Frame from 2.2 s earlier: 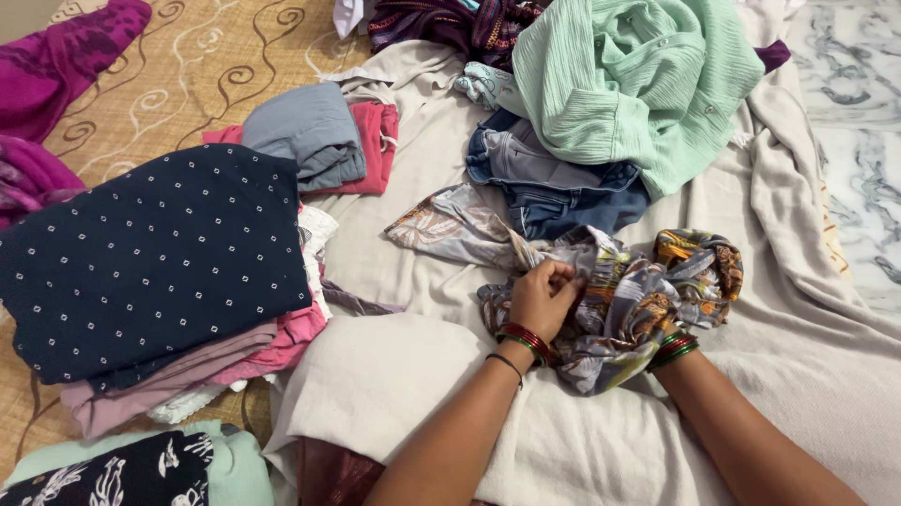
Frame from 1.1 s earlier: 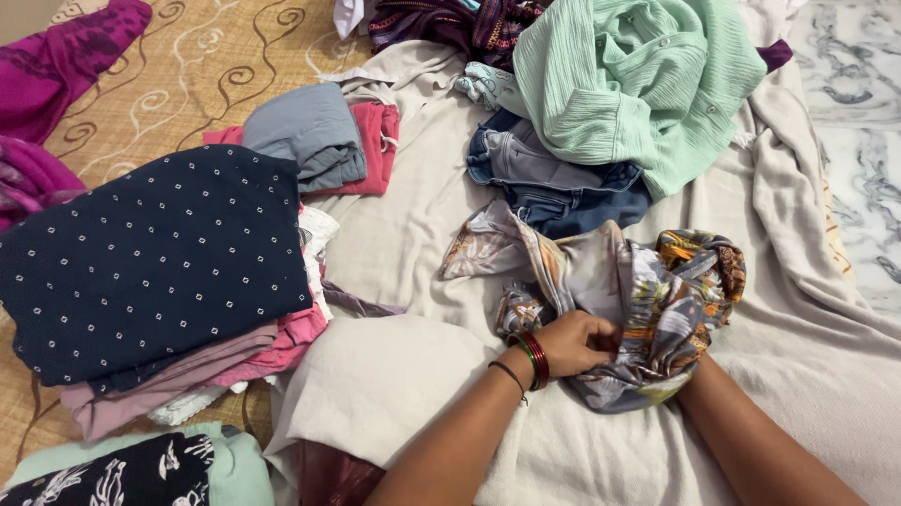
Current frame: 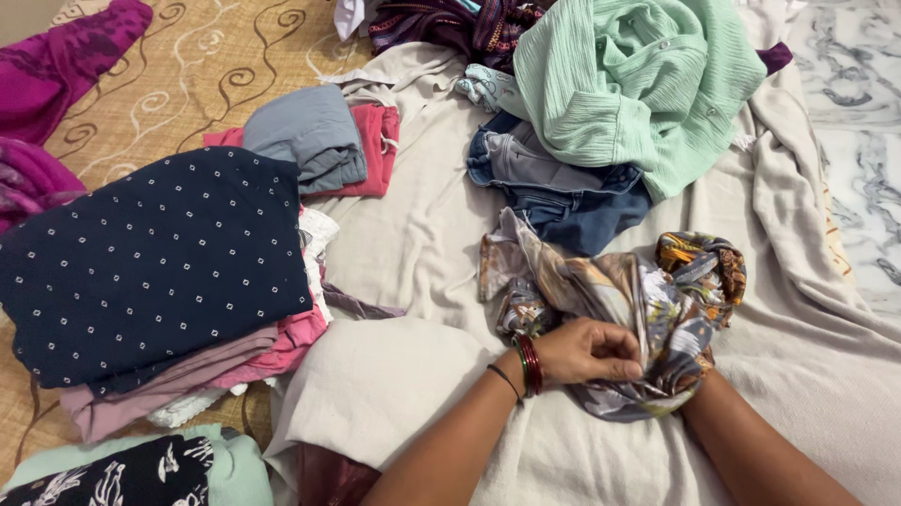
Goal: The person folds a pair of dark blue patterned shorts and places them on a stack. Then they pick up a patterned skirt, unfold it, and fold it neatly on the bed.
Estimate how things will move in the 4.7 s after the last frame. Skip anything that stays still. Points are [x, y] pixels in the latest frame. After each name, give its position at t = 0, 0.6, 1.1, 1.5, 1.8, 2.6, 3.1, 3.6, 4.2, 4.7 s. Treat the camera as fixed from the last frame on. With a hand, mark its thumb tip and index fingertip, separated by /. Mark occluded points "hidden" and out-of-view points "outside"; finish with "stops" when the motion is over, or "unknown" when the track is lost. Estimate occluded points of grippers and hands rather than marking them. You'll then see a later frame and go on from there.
grey floral patterned garment: [641, 312] [642, 316] [642, 313] [641, 319] [642, 313] [647, 317] [653, 316] [601, 301] [586, 265] [585, 277]
left hand: [635, 371]/[637, 369] [635, 345]/[631, 338] [626, 345]/[633, 338] [600, 302]/[600, 285] [641, 366]/[646, 357] [633, 309]/[632, 292] [676, 382]/[682, 366] [541, 272]/[547, 249] [441, 232]/[454, 226] [426, 225]/[421, 249]
right hand: [645, 291]/[621, 288] [662, 287]/[638, 283] [662, 287]/[638, 282] [658, 288]/[634, 283] [663, 287]/[639, 283] [664, 287]/[640, 281] [621, 266]/[582, 249] [601, 295]/[584, 283] [798, 202]/[784, 208] [837, 199]/[871, 190]

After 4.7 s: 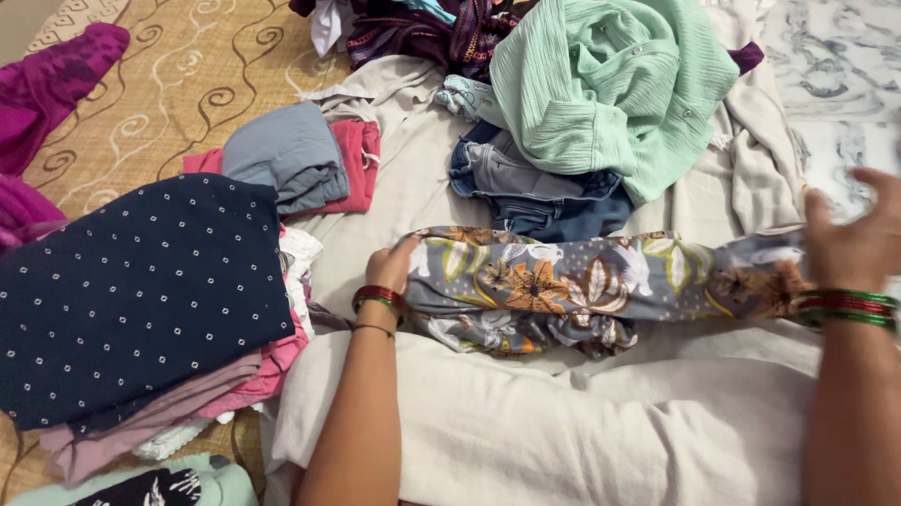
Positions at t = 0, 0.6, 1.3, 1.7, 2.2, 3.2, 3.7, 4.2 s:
grey floral patterned garment: [577, 284] [569, 288] [582, 289] [587, 288] [586, 290] [569, 276] [556, 255] [515, 109]
blue denim shorts: [542, 190] [505, 181] [647, 77] [628, 122] [595, 80] [625, 40] [730, 116] [730, 116]
mint green shirt: [612, 87] [608, 79] [599, 5] [625, 26] [615, 15] [596, 4] [619, 24] [619, 24]
left hand: [415, 239]/[412, 264] [455, 263]/[433, 264] [457, 258]/[429, 259] [454, 253]/[438, 258] [456, 252]/[432, 250] [436, 230]/[429, 235] [359, 187]/[375, 177] [186, 85]/[186, 69]
right hand: [821, 196]/[854, 187] [561, 230]/[544, 167] [753, 59]/[765, 57] [691, 180]/[706, 158] [586, 223]/[561, 184] [611, 188]/[615, 150] [761, 236]/[755, 222] [875, 202]/[878, 181]

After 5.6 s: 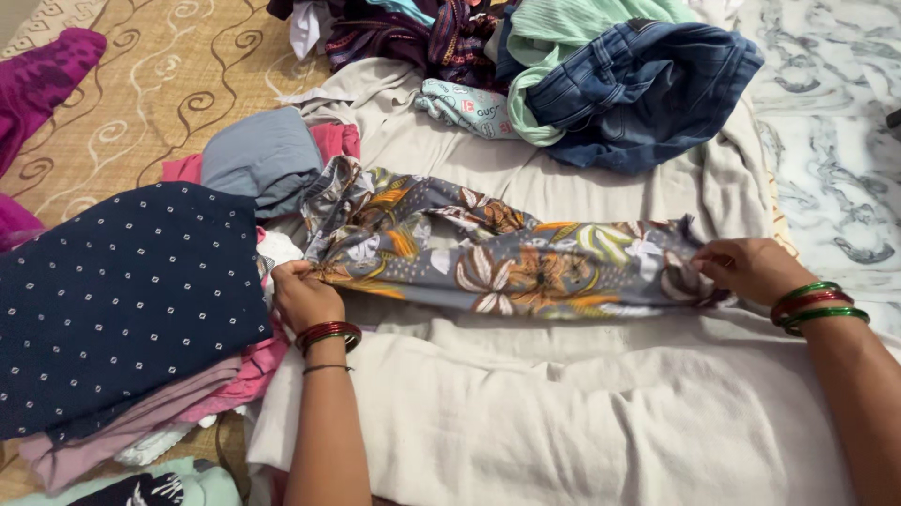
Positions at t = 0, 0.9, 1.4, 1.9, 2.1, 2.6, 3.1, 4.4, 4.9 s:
grey floral patterned garment: [500, 264] [506, 269] [511, 264] [487, 268] [489, 267] [486, 269] [473, 282] [499, 259] [496, 261]
left hand: [304, 275]/[301, 264] [418, 244]/[416, 236] [394, 244]/[396, 235] [371, 254]/[365, 249] [397, 255]/[364, 246] [369, 254]/[361, 247] [326, 245]/[324, 255] [343, 255]/[337, 261] [334, 242]/[325, 229]
right hand: [702, 266]/[699, 262] [684, 251]/[705, 239] [723, 237]/[717, 237] [681, 298]/[686, 296] [665, 302]/[678, 305] [690, 264]/[690, 270] [677, 335]/[656, 326] [683, 278]/[678, 277] [662, 271]/[674, 263]

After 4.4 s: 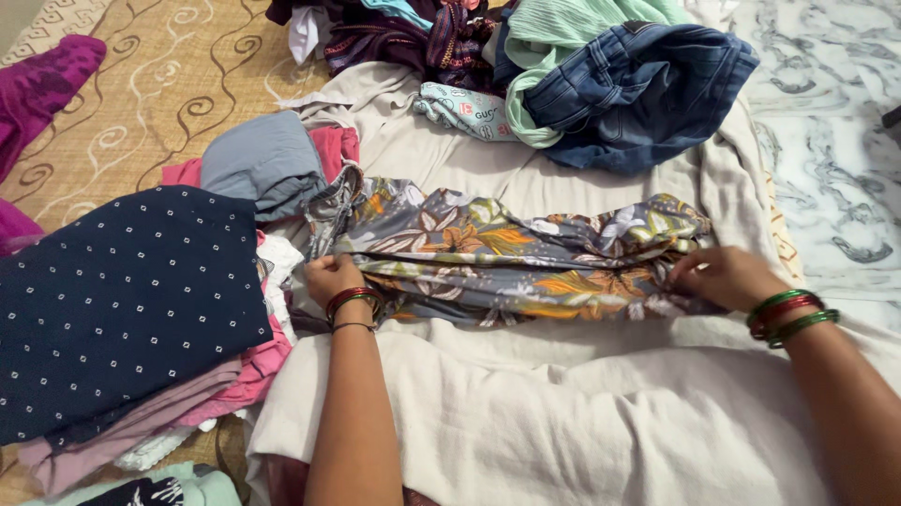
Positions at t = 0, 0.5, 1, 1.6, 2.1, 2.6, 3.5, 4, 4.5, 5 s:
grey floral patterned garment: [500, 260] [497, 262] [502, 268] [490, 270] [488, 268] [503, 261] [485, 274] [473, 264] [469, 266] [464, 266]
left hand: [343, 258]/[337, 264] [335, 245]/[325, 232] [484, 280]/[482, 273] [417, 242]/[409, 242] [416, 240]/[409, 240] [388, 237]/[383, 236] [457, 245]/[446, 230] [522, 288]/[506, 291] [528, 299]/[523, 288] [521, 293]/[514, 287]
right hand: [684, 278]/[679, 276] [662, 271]/[675, 263] [662, 259]/[679, 247] [650, 258]/[661, 236] [633, 263]/[638, 259] [710, 220]/[692, 230] [632, 285]/[630, 276] [613, 322]/[618, 323] [589, 307]/[602, 298] [598, 305]/[608, 299]

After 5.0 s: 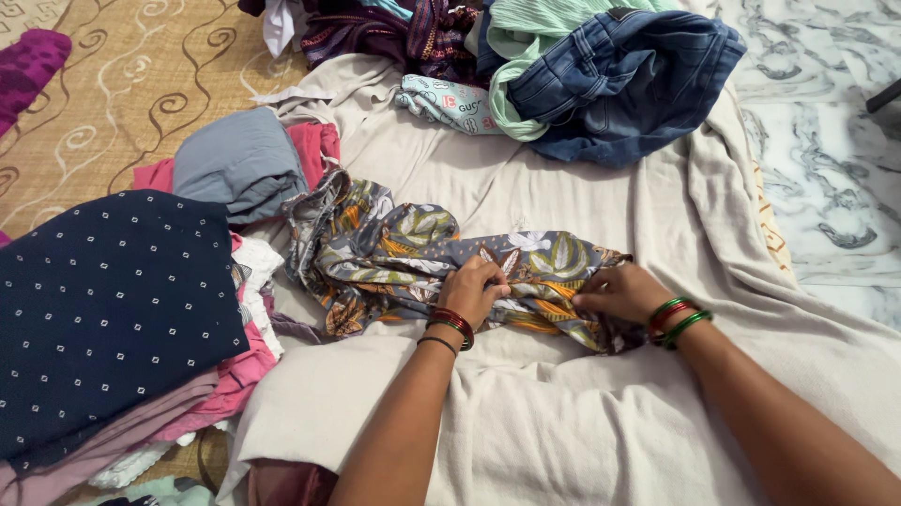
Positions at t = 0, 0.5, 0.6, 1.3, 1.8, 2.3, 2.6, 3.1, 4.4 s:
grey floral patterned garment: [450, 264] [452, 265] [452, 265] [453, 264] [435, 270] [457, 271] [462, 275] [466, 273] [502, 256]
left hand: [508, 291]/[501, 285] [505, 280]/[498, 275] [509, 283]/[503, 278] [512, 290]/[501, 284] [503, 271]/[490, 261] [596, 261]/[581, 235] [610, 238]/[596, 233] [609, 236]/[601, 235] [495, 266]/[484, 251]
right hand: [586, 301]/[596, 295] [630, 255]/[630, 258] [636, 262]/[636, 268] [611, 273]/[622, 287] [635, 238]/[630, 231] [621, 248]/[608, 247] [626, 250]/[619, 235] [631, 253]/[618, 235] [711, 192]/[716, 183]

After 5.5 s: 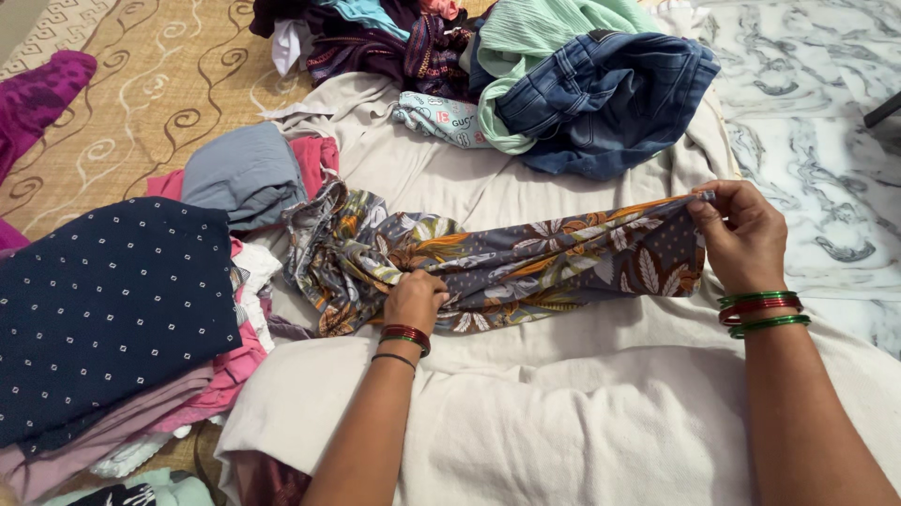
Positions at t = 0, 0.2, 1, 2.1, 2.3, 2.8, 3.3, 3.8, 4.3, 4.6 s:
left hand: [446, 296]/[443, 289] [438, 296]/[442, 296] [448, 268]/[437, 260] [443, 304]/[439, 286] [442, 300]/[441, 285] [432, 287]/[434, 276] [436, 288]/[441, 278] [400, 259]/[400, 255] [425, 278]/[415, 265] [443, 296]/[436, 279]
right hand: [693, 202]/[698, 194] [690, 203]/[695, 194] [695, 202]/[699, 193] [696, 204]/[702, 195] [694, 204]/[700, 195] [698, 202]/[703, 194] [695, 200]/[701, 193] [704, 198]/[710, 191] [713, 196]/[717, 190] [719, 194]/[723, 188]

